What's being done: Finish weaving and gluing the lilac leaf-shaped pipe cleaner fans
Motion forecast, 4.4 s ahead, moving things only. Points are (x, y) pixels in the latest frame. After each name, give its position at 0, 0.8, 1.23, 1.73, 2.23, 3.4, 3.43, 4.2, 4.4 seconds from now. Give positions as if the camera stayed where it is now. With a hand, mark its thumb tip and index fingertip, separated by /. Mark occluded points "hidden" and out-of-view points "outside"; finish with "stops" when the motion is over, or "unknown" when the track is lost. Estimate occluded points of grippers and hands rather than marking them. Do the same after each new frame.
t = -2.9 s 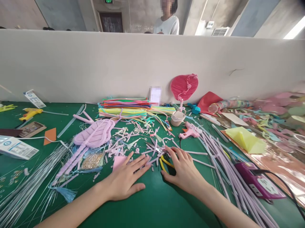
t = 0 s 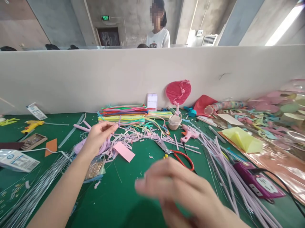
green floral stem wire: hidden hidden hidden hidden hidden (215, 61) (210, 62) (167, 104) (161, 109)
bundle of long lilac pipe cleaners: (230, 174) (230, 174) (230, 174) (233, 184) (229, 178) stops
left hand: (118, 126)/(117, 127) (140, 147)/(141, 146) (143, 152)/(144, 153) (145, 153)/(145, 155) (144, 154)/(144, 155) (144, 150)/(147, 152) (144, 150)/(148, 152) (152, 170)/(151, 173) (149, 167)/(148, 169)
right hand: (160, 183)/(141, 172) (148, 153)/(148, 154) (197, 150)/(196, 150) (219, 169)/(224, 177) (210, 130)/(214, 129) (202, 73)/(206, 73) (196, 77)/(201, 77) (244, 60)/(239, 61) (208, 118)/(207, 114)

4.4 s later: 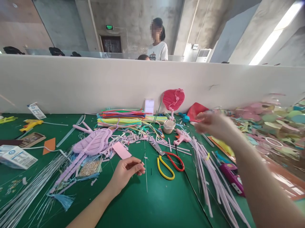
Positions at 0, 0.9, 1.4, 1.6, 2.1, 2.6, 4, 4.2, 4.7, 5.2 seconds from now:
green floral stem wire: (157, 114) (141, 150) (139, 146) (140, 148) (140, 147) (139, 147) (138, 170) (133, 174) (133, 176) (133, 178)
left hand: (144, 164)/(143, 167) (142, 167)/(142, 164) (141, 167)/(141, 163) (143, 169)/(143, 165) (142, 168)/(143, 165) (141, 168)/(142, 165) (143, 174)/(142, 166) (133, 188)/(133, 182) (123, 201)/(127, 193) (124, 200)/(137, 185)
right hand: (197, 123)/(196, 120) (136, 141)/(133, 137) (134, 144)/(133, 142) (136, 146)/(135, 145) (136, 147)/(133, 147) (135, 148)/(132, 148) (141, 140)/(143, 144) (145, 150)/(145, 154) (153, 149)/(145, 152) (154, 150)/(146, 153)

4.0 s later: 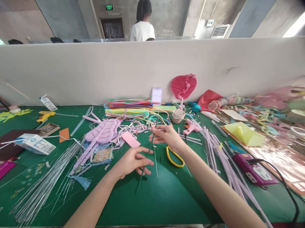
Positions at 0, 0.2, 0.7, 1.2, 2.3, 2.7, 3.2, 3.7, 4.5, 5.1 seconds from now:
scissors with red and yellow handles: (173, 152) (173, 152) (173, 152) (173, 152) (173, 152) (173, 152) (173, 152) (173, 152) (173, 152) (170, 142)
green floral stem wire: (148, 157) (143, 161) (144, 163) (144, 165) (145, 150) (117, 154) (133, 156) (130, 157) (119, 157) (116, 157)
left hand: (153, 161)/(152, 154) (145, 173)/(143, 168) (135, 185)/(139, 178) (136, 184)/(147, 171) (117, 122)/(121, 119) (116, 117)/(120, 117) (159, 151)/(156, 162) (152, 157)/(149, 166) (152, 150)/(151, 157) (149, 149)/(149, 155)
right hand: (150, 129)/(152, 133) (155, 138)/(154, 143) (164, 137)/(155, 141) (164, 138)/(156, 141) (165, 161)/(158, 154) (158, 173)/(151, 163) (159, 145)/(157, 149) (155, 150)/(156, 156) (182, 152)/(177, 147) (179, 154)/(182, 153)

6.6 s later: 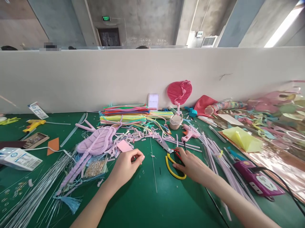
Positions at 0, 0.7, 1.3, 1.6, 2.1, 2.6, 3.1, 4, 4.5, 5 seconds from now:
scissors with red and yellow handles: (172, 155) (172, 166) (166, 157) (165, 157) (164, 158) (163, 161) (163, 161) (164, 162) (164, 162) (162, 164)
green floral stem wire: (109, 171) (107, 159) (115, 156) (115, 156) (115, 156) (114, 156) stops
left hand: (144, 156)/(143, 162) (151, 143)/(149, 151) (155, 146)/(154, 152) (154, 146)/(153, 153) (154, 148)/(153, 154) (154, 147)/(151, 154) (154, 149)/(151, 155) (157, 149)/(155, 154) stops
right hand: (174, 163)/(175, 152) (179, 197)/(162, 158) (169, 179)/(157, 159) (168, 179)/(157, 160) (164, 178)/(157, 163) (156, 167)/(154, 163) (158, 167)/(154, 165) (161, 167)/(154, 164) (155, 165)/(157, 162) (154, 165)/(162, 176)

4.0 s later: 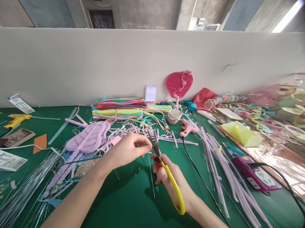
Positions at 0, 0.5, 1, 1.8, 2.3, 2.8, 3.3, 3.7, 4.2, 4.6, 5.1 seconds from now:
scissors with red and yellow handles: (162, 166) (161, 165) (160, 165) (155, 160) (152, 158) (154, 157) (155, 157) (154, 153) (152, 154) (157, 158) (167, 167)
green floral stem wire: (103, 156) (103, 158) (102, 156) (99, 154) (95, 154) (99, 154) (96, 155) (96, 153) (95, 152) (94, 151) (95, 156)
left hand: (154, 148)/(152, 153) (154, 147)/(153, 151) (152, 147)/(151, 152) (145, 142)/(145, 145) (143, 142)/(142, 145) (146, 144)/(146, 148) (144, 142)/(144, 147) (142, 140)/(141, 143) (140, 138)/(139, 141) (140, 135)/(139, 139) (150, 148)/(147, 155)
right hand: (158, 168)/(151, 163) (152, 165)/(154, 160) (151, 164)/(159, 175) (148, 158)/(154, 172) (145, 157)/(157, 171) unknown

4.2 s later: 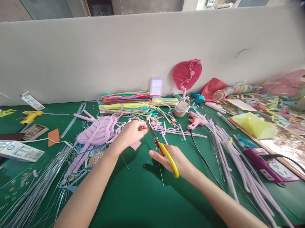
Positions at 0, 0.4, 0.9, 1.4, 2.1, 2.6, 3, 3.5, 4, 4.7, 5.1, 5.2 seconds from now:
scissors with red and yellow handles: (160, 146) (166, 150) (178, 157) (178, 157) (178, 157) (176, 158) (176, 155) (184, 150) (184, 154) (183, 157) stops
green floral stem wire: (105, 144) (105, 143) (107, 147) (107, 146) (105, 146) (99, 149) (99, 149) (106, 144) (105, 145) (117, 140) (117, 144) (117, 144)
left hand: (148, 130)/(147, 134) (148, 127)/(147, 132) (161, 138)/(158, 146) (162, 140)/(161, 149) (156, 136)/(153, 142) (151, 129)/(148, 134) (152, 132)/(148, 136) (152, 135)/(150, 138) (149, 124)/(147, 129) (162, 131)/(165, 134) (164, 134)/(166, 138) (164, 134)/(166, 138)

